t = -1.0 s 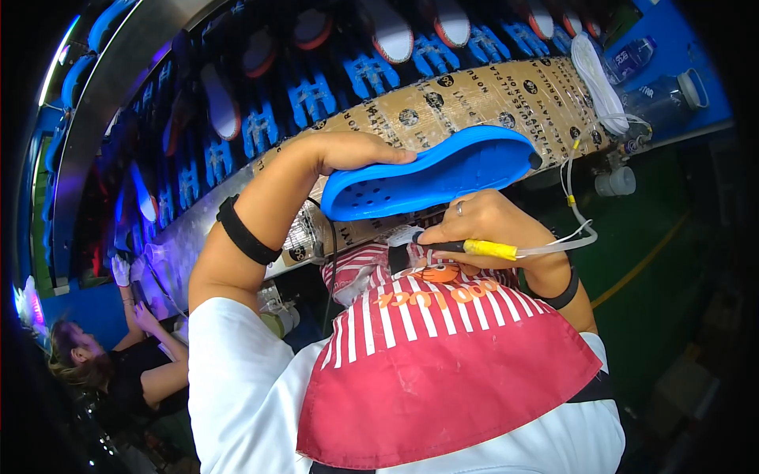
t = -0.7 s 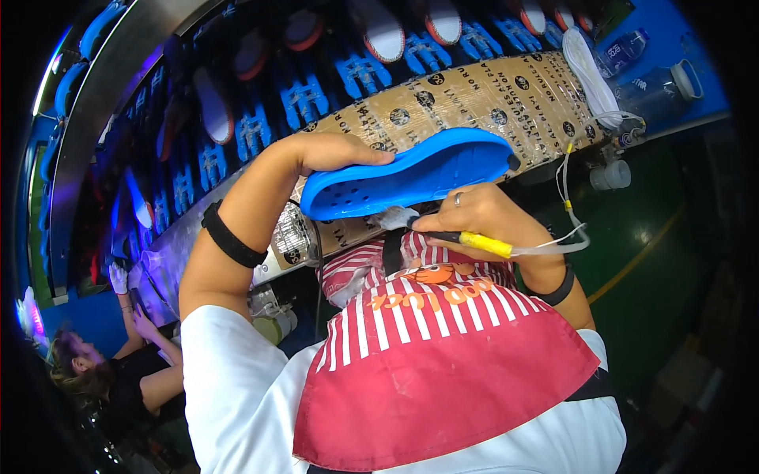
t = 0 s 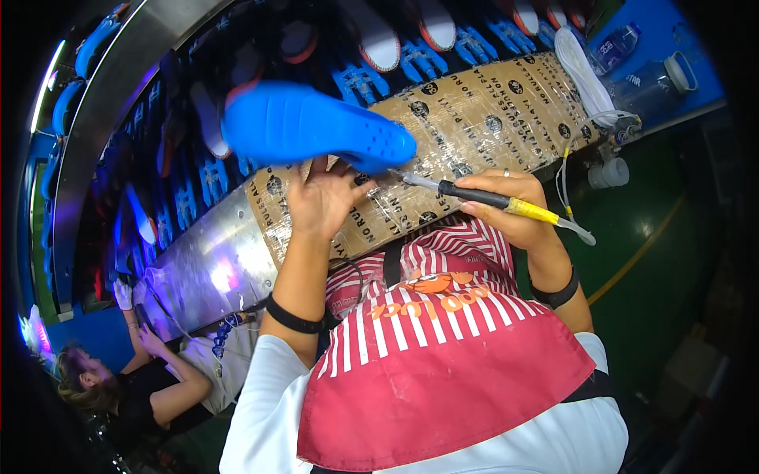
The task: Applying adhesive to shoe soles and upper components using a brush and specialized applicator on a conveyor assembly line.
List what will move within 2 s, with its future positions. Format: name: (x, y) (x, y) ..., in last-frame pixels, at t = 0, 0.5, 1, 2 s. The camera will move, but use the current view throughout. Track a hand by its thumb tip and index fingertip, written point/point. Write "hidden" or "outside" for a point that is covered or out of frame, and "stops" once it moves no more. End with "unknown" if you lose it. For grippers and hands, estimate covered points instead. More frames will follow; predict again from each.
blue shoe sole: (318, 127) (361, 174) (387, 130) (328, 123)
black and yellow glue brush with tube: (480, 196) (477, 177) (388, 174) (400, 225)
left hand: (298, 154)/(340, 136) (317, 188)/(377, 171) (341, 173)/(384, 143) (293, 163)/(360, 123)
right hand: (466, 208)/(460, 184) (459, 184)/(452, 162) (397, 176)/(386, 146) (384, 234)/(370, 212)

